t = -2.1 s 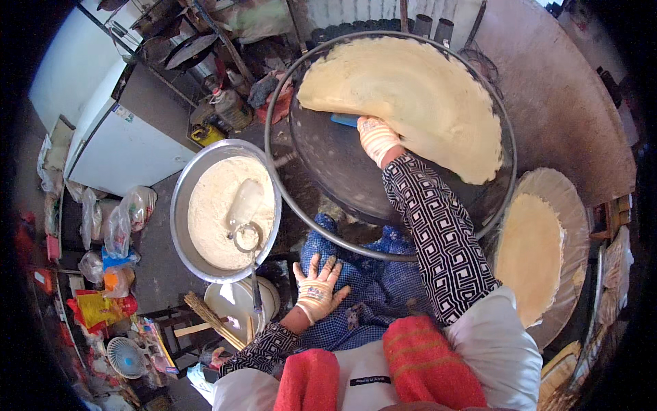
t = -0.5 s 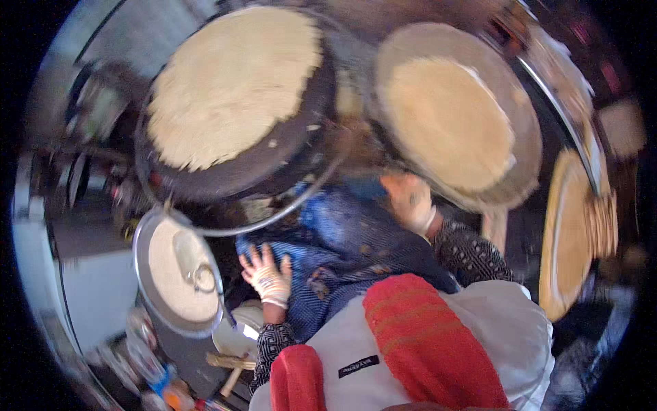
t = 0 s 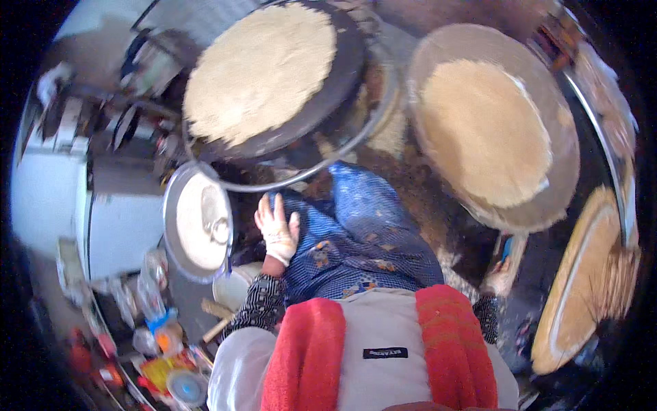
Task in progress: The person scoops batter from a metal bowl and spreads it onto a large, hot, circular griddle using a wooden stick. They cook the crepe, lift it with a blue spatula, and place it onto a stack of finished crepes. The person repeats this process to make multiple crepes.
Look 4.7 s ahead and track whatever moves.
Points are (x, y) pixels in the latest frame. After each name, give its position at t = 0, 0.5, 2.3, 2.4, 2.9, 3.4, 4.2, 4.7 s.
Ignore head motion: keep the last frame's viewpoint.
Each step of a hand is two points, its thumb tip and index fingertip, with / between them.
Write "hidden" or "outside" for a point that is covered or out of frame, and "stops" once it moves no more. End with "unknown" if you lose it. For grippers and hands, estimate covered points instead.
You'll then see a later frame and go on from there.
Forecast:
large cooked crepe: (261, 72) (255, 97) (485, 131) (483, 131) (464, 135) stops
long wooden spreading stick: (261, 316) (261, 316) (261, 316) (261, 316) (261, 316) (273, 318) (274, 266) (256, 205)
left hand: (294, 216)/(275, 196) (225, 139)/(211, 122) (289, 242)/(273, 226) (290, 242)/(273, 227) (328, 251)/(318, 240) (271, 341)/(263, 335) (251, 311)/(242, 307) (218, 237)/(218, 236)
right hand: (494, 259)/(502, 253) (477, 240)/(480, 235) (460, 174)/(462, 173) (459, 173)/(461, 173) (413, 142)/(418, 136) (266, 327)/(273, 329) (331, 273)/(331, 268) (299, 263)/(304, 259)

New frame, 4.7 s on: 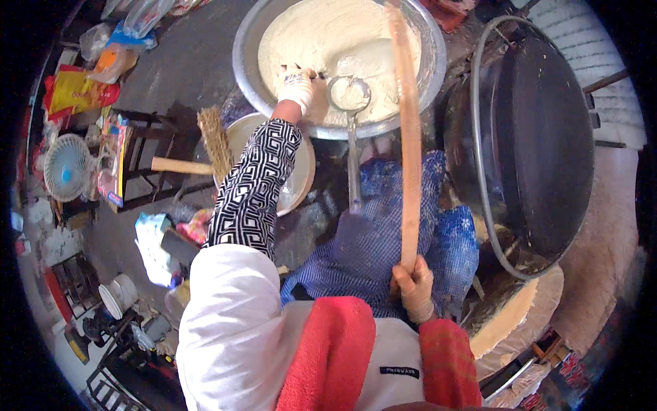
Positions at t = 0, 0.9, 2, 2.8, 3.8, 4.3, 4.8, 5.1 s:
long wooden spreading stick: (409, 139) (448, 127) (363, 165) (339, 153) (328, 146) (328, 143) (328, 139) (324, 140)
flat wooden stick: (262, 261) (262, 247) stops
metal ladle with blue handle: (352, 139) (400, 127) (387, 119) stops
clear glass bottle: (363, 62) (362, 60) (362, 60) (362, 60) (359, 56) (374, 53) (387, 51) (398, 53)
left hand: (315, 82)/(313, 79) (422, 165)/(422, 159) (362, 134)/(366, 142) (325, 105)/(315, 100) (309, 65)/(307, 53) (336, 46)/(331, 39) (372, 39)/(350, 37) (404, 39)/(380, 34)
right hand: (397, 268)/(401, 267) (446, 264)/(448, 237) (375, 214)/(374, 213) (338, 214)/(342, 218) (327, 219)/(331, 219) (320, 218)/(323, 219) (317, 210)/(316, 212) (311, 206)/(312, 210)

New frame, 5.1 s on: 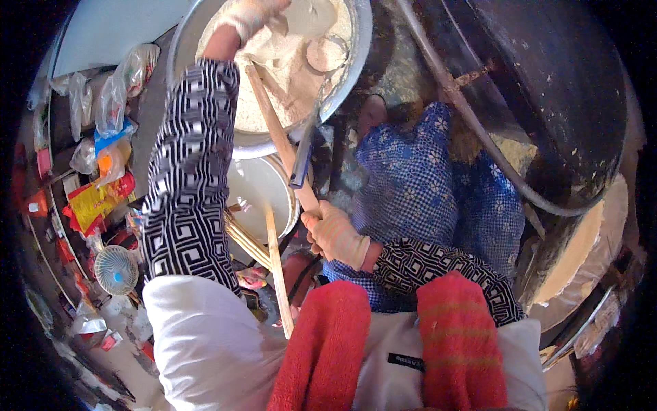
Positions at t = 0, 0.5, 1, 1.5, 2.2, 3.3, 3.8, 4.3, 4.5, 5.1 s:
long wooden spreading stick: (281, 147) (283, 142) (296, 175) (293, 185) (248, 118) (309, 57) (321, 4) (596, 218) (595, 253) (581, 214)
clear glass bottle: (306, 15) (230, 7) (258, 34) stops
round black griddle with metal ring: (539, 87) (539, 87) (539, 87) (539, 87) (539, 87) (539, 87) (539, 87) (553, 43) (557, 37) (539, 31)
left hand: outside/(274, 11) (195, 17)/(200, 28) (140, 163)/(201, 116) (197, 111)/(229, 107) (188, 151)/(194, 141) (249, 145)/(255, 86) (263, 182)/(296, 131) (467, 137)/(464, 122) (488, 159)/(476, 145) (266, 154)/(246, 140)
right hand: (300, 215)/(305, 216) (298, 204)/(301, 205) (313, 227)/(315, 227) (348, 272)/(355, 268) (312, 189)/(323, 182) (392, 153)/(401, 139) (397, 146)/(411, 137) (567, 244)/(558, 247) (576, 285)/(568, 280) (529, 267)/(513, 262)

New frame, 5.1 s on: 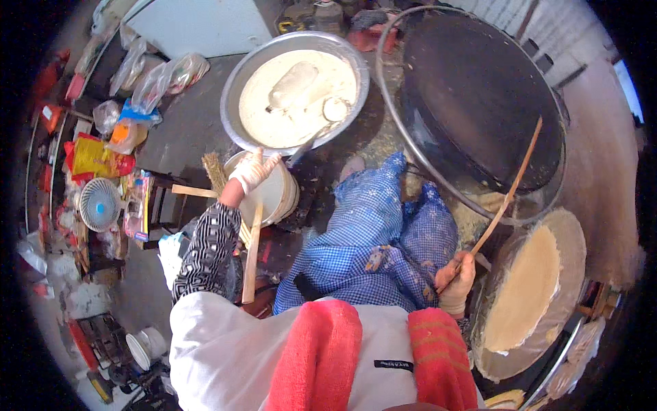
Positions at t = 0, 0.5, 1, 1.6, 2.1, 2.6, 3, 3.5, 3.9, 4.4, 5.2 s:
long wooden spreading stick: (507, 203) (492, 188) (496, 194) (499, 198) (501, 202) (503, 199) (535, 141) (535, 152) (542, 165) (543, 178) (492, 150)
metal ladle with blue handle: (317, 134) (329, 129) (325, 93) (317, 126) (319, 132) (343, 134) (271, 144) (460, 88) (491, 147) (499, 116) (301, 147)
lump of thick pale dough: hidden hidden hidden hidden hidden hidden (309, 129) (521, 70) (526, 158) (520, 157) (520, 157)
left hand: (278, 158)/(266, 148) (326, 153)/(325, 156) (318, 127)/(313, 107) (301, 165)/(297, 141) (316, 169)/(311, 156) (330, 169)/(333, 166) (260, 161)/(259, 163) (429, 162)/(423, 115) (422, 163)/(459, 150) (439, 166)/(464, 139) (377, 178)/(378, 147)
right hand: (471, 256)/(457, 257) (458, 244)/(448, 247) (460, 247)/(452, 251) (459, 249)/(452, 249) (462, 248)/(453, 251) (458, 244)/(453, 246) (496, 188)/(495, 194) (504, 191)/(506, 197) (502, 190)/(498, 196) (512, 208)/(510, 211) (502, 216)/(507, 220)

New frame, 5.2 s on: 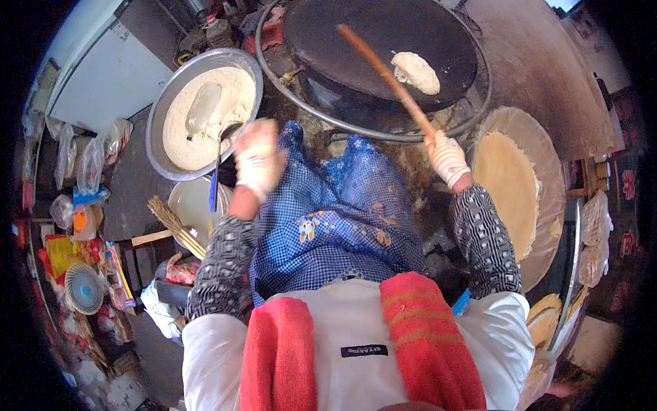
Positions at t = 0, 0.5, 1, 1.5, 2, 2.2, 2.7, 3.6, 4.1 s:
long wooden spreading stick: (390, 82) (395, 65) (414, 62) (429, 70) (414, 71) (422, 66) (431, 69) (433, 67) (411, 71)
lump of thick pale dough: (416, 73) (409, 73) (410, 69) (412, 69) (405, 68) (400, 68) (401, 68) (388, 64) (379, 63)
left hand: (284, 156)/(273, 128) (361, 150)/(360, 128) (347, 138)/(347, 117) (332, 129)/(326, 107) (313, 118)/(305, 100) (326, 127)/(317, 105) (348, 135)/(347, 113) (347, 137)/(345, 115) (322, 122)/(318, 102)
right hand: (429, 138)/(438, 141) (426, 120)/(437, 123) (432, 113)/(442, 117) (448, 119)/(457, 123) (444, 128)/(454, 131) (444, 121)/(453, 125) (452, 119)/(459, 122) (455, 119)/(463, 123) (451, 123)/(459, 127)

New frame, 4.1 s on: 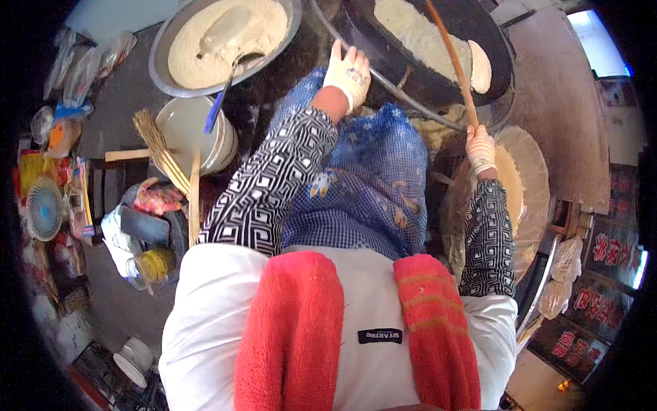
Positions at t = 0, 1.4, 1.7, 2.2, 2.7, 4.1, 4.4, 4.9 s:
long wooden spreading stick: (456, 64) (474, 68) (459, 65) (479, 77) (483, 80) (461, 65) (467, 69) (484, 83)
round black griddle with metal ring: (429, 43) (419, 29) (429, 28) (448, 30) (460, 30) (435, 29) (438, 31) (434, 50)
lump of thick pale dough: (433, 43) (431, 38) (423, 35) (426, 40) (431, 39) (420, 35) (424, 34) (440, 48)
left hand: (361, 74)/(362, 55) (375, 87)/(375, 73) (358, 69)/(353, 60) (391, 109)/(397, 89) (376, 96)/(376, 70) (371, 91)/(373, 67) (360, 74)/(361, 56) (401, 119)/(408, 97)
right hand: (476, 124)/(482, 131) (483, 129)/(486, 135) (471, 126)/(475, 132) (475, 131)/(477, 139) (476, 128)/(479, 135) (476, 129)/(482, 134) (476, 134)/(481, 140) (483, 135)/(489, 142)

